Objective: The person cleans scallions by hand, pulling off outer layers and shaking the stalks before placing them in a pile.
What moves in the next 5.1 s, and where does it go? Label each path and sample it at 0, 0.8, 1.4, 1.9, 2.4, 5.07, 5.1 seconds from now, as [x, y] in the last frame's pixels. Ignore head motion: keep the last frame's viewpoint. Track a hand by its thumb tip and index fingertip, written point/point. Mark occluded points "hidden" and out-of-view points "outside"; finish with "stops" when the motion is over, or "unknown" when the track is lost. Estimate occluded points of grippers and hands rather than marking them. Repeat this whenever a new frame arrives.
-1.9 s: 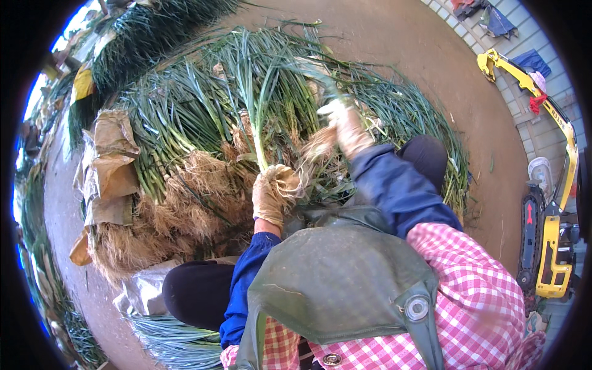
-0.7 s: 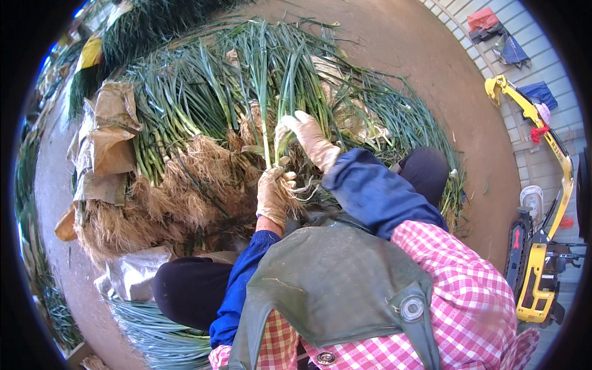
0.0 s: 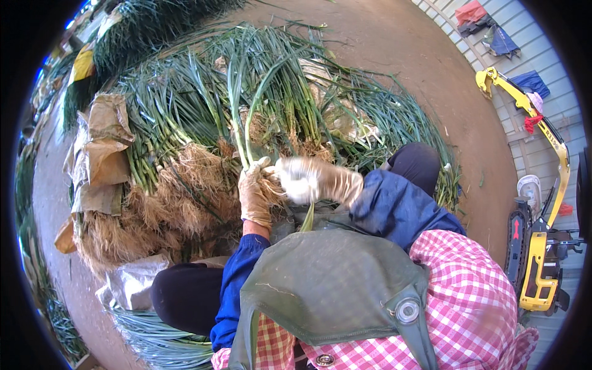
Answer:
thin scallions with roots: hidden [315, 90] [428, 82] hidden hidden hidden hidden
left hand: [256, 162]/[261, 159] [268, 165]/[272, 175] [271, 162]/[272, 168] [273, 161]/[276, 166] [269, 165]/[271, 169] [266, 173]/[273, 169] [265, 175]/[273, 171]
right hand: [280, 165]/[293, 176] [314, 100]/[308, 104] [439, 99]/[429, 103] [361, 110]/[364, 117] [324, 114]/[330, 116] [275, 187]/[271, 186] [274, 184]/[270, 184]

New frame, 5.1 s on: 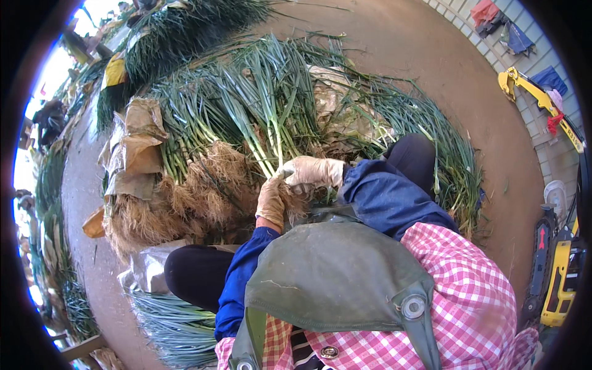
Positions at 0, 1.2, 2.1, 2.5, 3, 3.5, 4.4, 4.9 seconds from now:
bunch of scallions: [266, 139] [260, 141] [250, 152] [257, 145] [238, 142] [260, 145] [256, 143] [260, 138]
left hand: [281, 170]/[288, 167] [270, 181]/[275, 179] [265, 183]/[269, 180] [273, 176]/[279, 173] [252, 173]/[258, 169] [274, 181]/[279, 179] stops
right hand: [288, 178]/[285, 179] [314, 134]/[313, 129] [291, 177]/[289, 184] [282, 137]/[275, 152] [285, 145]/[281, 156] [272, 152]/[277, 157] [404, 103]/[406, 98] [276, 121]/[268, 131]

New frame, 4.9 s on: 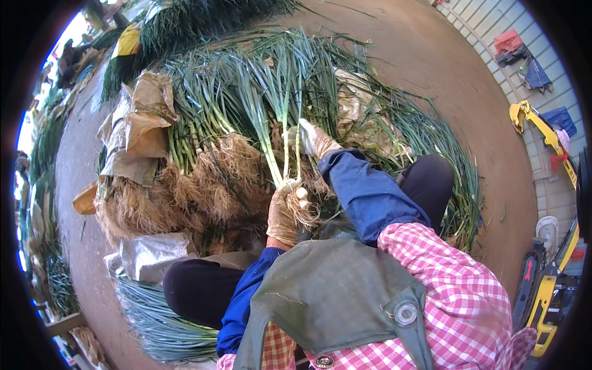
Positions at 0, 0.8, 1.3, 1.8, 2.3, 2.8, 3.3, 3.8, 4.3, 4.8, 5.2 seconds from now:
bunch of scallions: [280, 137] [281, 138] [281, 138] [272, 140] [280, 138] [280, 138] [277, 139] [295, 140] [250, 141] [273, 144] [275, 143]
left hand: [287, 185]/[293, 181] [291, 178]/[301, 173] [291, 178]/[299, 174] [288, 177]/[293, 172] [293, 173]/[298, 167] [288, 172]/[298, 168] [279, 169]/[292, 172] [306, 173]/[313, 171] [281, 170]/[285, 165] [290, 175]/[298, 173] [301, 176]/[305, 174]
right hand: [298, 120]/[287, 130] [303, 120]/[299, 123] [295, 123]/[304, 122] [323, 125]/[317, 136] [418, 132]/[421, 125] [313, 134]/[302, 139] [293, 177]/[291, 178] [372, 163]/[376, 154] [315, 129]/[312, 140] [296, 180]/[298, 180] [298, 150]/[303, 159]

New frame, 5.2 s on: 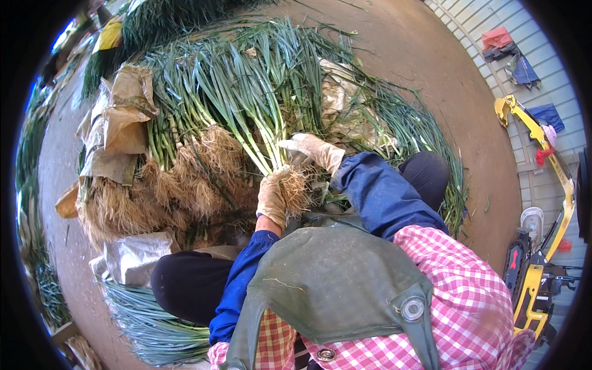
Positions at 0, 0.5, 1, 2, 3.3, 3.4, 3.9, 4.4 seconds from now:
right hand: [283, 142]/[288, 151] [317, 132]/[317, 136] [283, 133]/[279, 140] [289, 133]/[290, 133] [284, 128]/[284, 134] [284, 130]/[286, 136] [291, 167]/[286, 173] [293, 134]/[293, 138]

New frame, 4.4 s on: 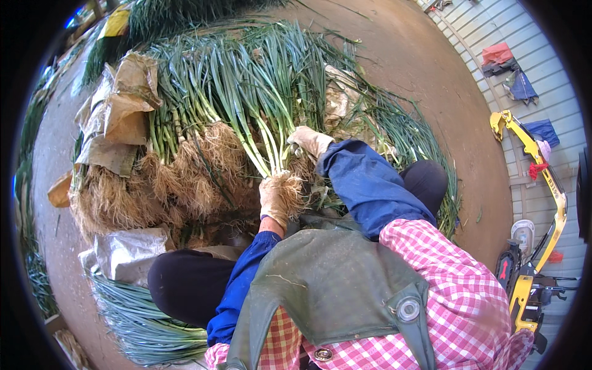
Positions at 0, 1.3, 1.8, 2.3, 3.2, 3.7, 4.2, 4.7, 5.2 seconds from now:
bunch of scallions: [260, 137] [266, 129] [277, 136] [256, 146] [301, 125] [284, 128] [249, 148] [242, 136] [234, 147]
thin scallion: [288, 116] [457, 150] hidden hidden hidden hidden hidden hidden hidden
left hand: [288, 171]/[290, 171] [283, 167]/[290, 163] [301, 178]/[309, 173] [280, 184]/[284, 180] [284, 220]/[279, 225] [287, 187]/[280, 193] [267, 191]/[271, 187] [267, 173]/[272, 168] [265, 175]/[268, 165]
right hand: [289, 140]/[289, 144] [462, 185]/[463, 190] [294, 149]/[287, 157] [287, 139]/[285, 148] [287, 120]/[283, 123] [268, 140]/[264, 139] [249, 155]/[254, 170] [273, 133]/[279, 131] [279, 127]/[269, 137]

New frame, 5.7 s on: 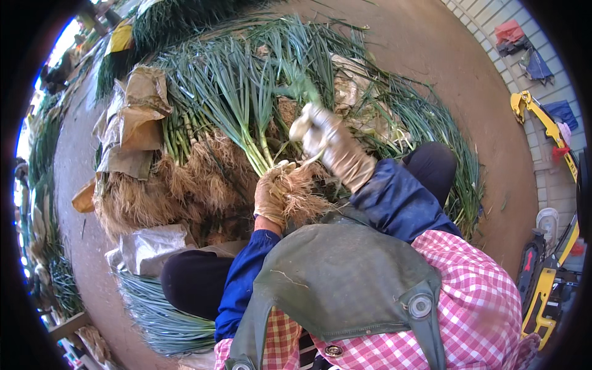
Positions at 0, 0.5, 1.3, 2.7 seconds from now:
right hand: [314, 101]/[302, 112] [272, 155]/[277, 166] [263, 129]/[261, 134] [289, 131]/[286, 136]

